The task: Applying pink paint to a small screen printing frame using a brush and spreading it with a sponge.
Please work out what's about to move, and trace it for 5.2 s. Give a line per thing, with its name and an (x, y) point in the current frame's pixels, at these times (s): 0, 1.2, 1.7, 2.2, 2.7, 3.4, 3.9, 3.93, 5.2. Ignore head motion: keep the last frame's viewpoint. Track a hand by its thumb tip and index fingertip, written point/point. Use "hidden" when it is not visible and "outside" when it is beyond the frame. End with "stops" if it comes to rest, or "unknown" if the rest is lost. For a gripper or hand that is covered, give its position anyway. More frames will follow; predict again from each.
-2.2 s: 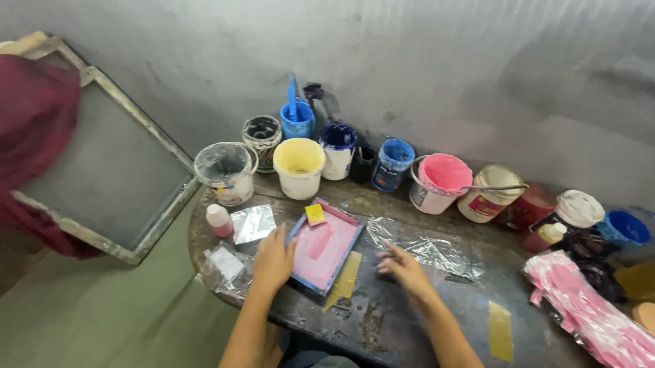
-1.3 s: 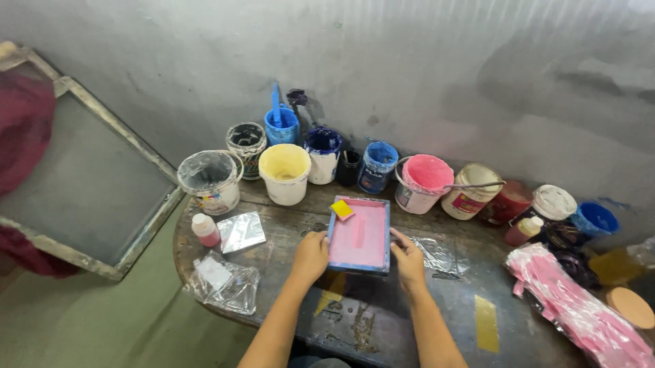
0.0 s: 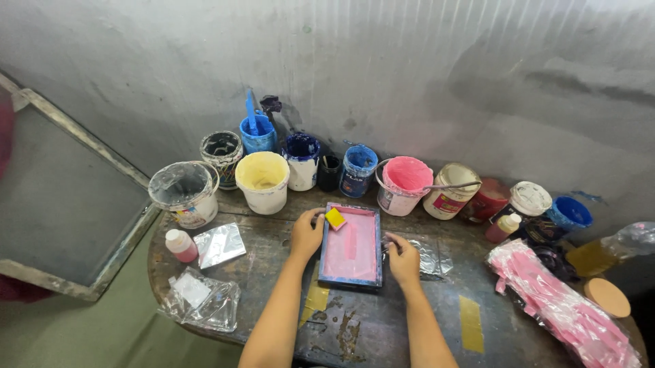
long thin brush stick with pink paint: (435, 187) (435, 187) (435, 187) (435, 187) (435, 183) (438, 182) (447, 183) (448, 183) (456, 184)
left hand: (321, 216)/(323, 210) (330, 217)/(323, 216) (330, 213)/(325, 211) (330, 210)/(327, 209) (332, 210)/(329, 208) (330, 209)/(327, 205) (329, 208)/(326, 205) (329, 208)/(326, 205) (334, 210)/(331, 207)
right hand: (391, 244)/(386, 232) (388, 245)/(384, 235) (388, 246)/(383, 235) (405, 241)/(404, 226) (450, 176)/(453, 173) (456, 174)/(452, 178) (469, 177)/(464, 177) (470, 177)/(466, 177) (495, 183)/(490, 180)

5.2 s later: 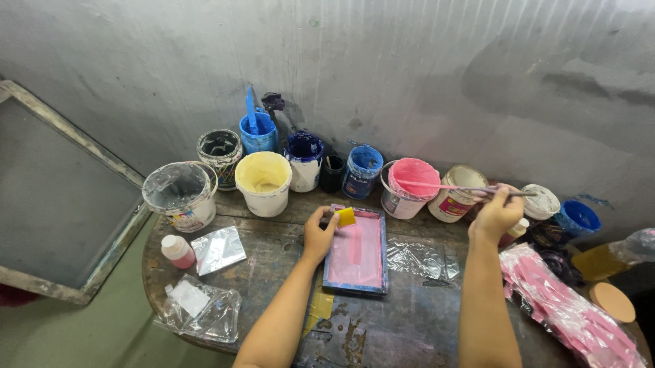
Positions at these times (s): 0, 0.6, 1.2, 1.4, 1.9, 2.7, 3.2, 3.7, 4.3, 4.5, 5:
long thin brush stick with pink paint: (466, 188) (463, 219) (431, 242) stops
right hand: (506, 187)/(500, 185) (519, 228)/(512, 227) (473, 242)/(467, 240) (468, 242)/(462, 239) (475, 243)/(471, 241) stops

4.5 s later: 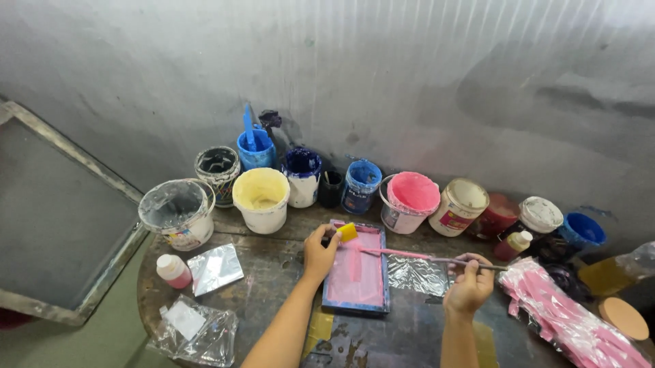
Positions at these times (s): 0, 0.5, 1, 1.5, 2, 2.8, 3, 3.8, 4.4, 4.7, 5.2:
yellow sponge squeegee: (347, 232) (348, 232) (347, 233) (347, 235) (347, 234) (347, 233) (348, 233) (355, 237) (359, 241) (356, 249) (354, 276)
long thin brush stick with pink paint: (433, 259) (434, 258) (432, 259) (431, 259) (434, 260) (459, 205) (451, 208) stops
left hand: (338, 234)/(337, 234) (338, 234)/(337, 232) (340, 235)/(336, 232) (340, 236)/(337, 233) (340, 236)/(337, 233) (340, 234)/(336, 231) (341, 234)/(338, 232) (352, 245)/(347, 227) (334, 241)/(334, 225) (329, 240)/(333, 224) (329, 241)/(331, 224)
right hand: (474, 261)/(469, 258) (476, 261)/(470, 257) (476, 260)/(470, 256) (473, 260)/(468, 257) (482, 261)/(475, 258) (492, 203)/(487, 200) (472, 206)/(473, 201) (362, 238)/(361, 238) (366, 243)/(361, 241) (368, 252)/(356, 246) (369, 281)/(354, 276)

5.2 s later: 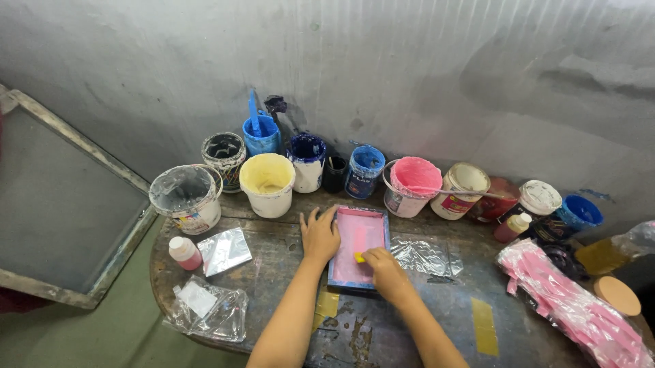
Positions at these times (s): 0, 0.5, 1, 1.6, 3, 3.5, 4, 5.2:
yellow sponge squeegee: (359, 258) (367, 256) (374, 217) (372, 244) (360, 265) (368, 226) (367, 268) (358, 264)
right hand: (374, 262)/(360, 257) (375, 267)/(364, 263) (380, 221)/(372, 218) (384, 246)/(376, 244) (369, 269)/(365, 265) (376, 232)/(368, 226) (377, 273)/(369, 273) (369, 269)/(361, 264)

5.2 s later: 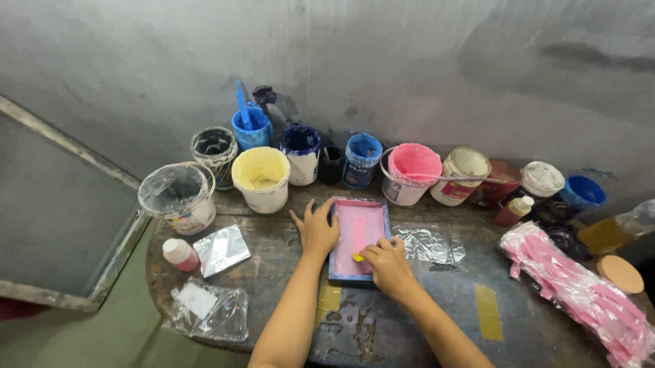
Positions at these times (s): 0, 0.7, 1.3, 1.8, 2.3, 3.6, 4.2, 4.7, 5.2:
yellow sponge squeegee: (357, 257) (364, 218) (370, 255) (357, 215) (356, 251) (363, 229) (366, 266) (354, 206) (359, 203)
left hand: (336, 215)/(334, 200) (336, 213)/(336, 202) (340, 212)/(340, 201) (340, 268)/(334, 221) (339, 266)/(333, 220) (335, 223)/(333, 215) (332, 224)/(336, 215) (334, 221)/(335, 206) (335, 227)/(322, 235)
right hand: (369, 261)/(360, 257) (376, 222)/(368, 218) (379, 258)/(372, 254) (364, 216)/(358, 212) (367, 249)/(358, 246) (376, 229)/(366, 224) (379, 262)/(370, 261) (362, 201)/(361, 198) (395, 215)/(390, 208)

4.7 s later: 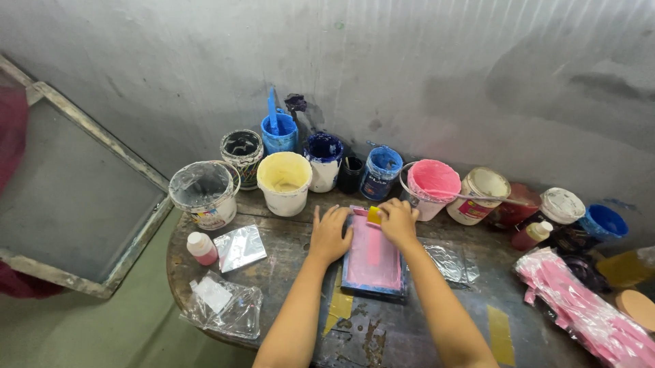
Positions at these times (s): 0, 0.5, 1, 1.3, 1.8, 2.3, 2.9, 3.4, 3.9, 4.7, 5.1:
small blue screen printing frame with pink mesh: (374, 250) (374, 250) (373, 250) (374, 249) (367, 243) (376, 251) (401, 257) (422, 265) (423, 264) (417, 258) (399, 258)
clear plastic sheet: (444, 264) (444, 264) (444, 264) (444, 264) (444, 264) (444, 264) (444, 264) (397, 251) (395, 252) (389, 249) (380, 248)
left hand: (351, 229)/(353, 214) (352, 234)/(338, 241) (353, 240)/(342, 243) (352, 240)/(343, 241) (344, 234)/(336, 233) (356, 237)/(347, 239) (376, 243)/(367, 247) (368, 249)/(369, 233) (368, 253)/(370, 233) (358, 253)/(358, 231) (356, 253)/(356, 231)
right hand: (379, 212)/(378, 209) (411, 228)/(406, 221) (416, 258)/(410, 240) (415, 258)/(406, 240) (416, 260)/(407, 241) (424, 247)/(420, 239) (426, 257)/(431, 248) (449, 262)/(451, 253) (450, 261)/(452, 253) (447, 259)/(449, 252) (426, 256)/(429, 249)

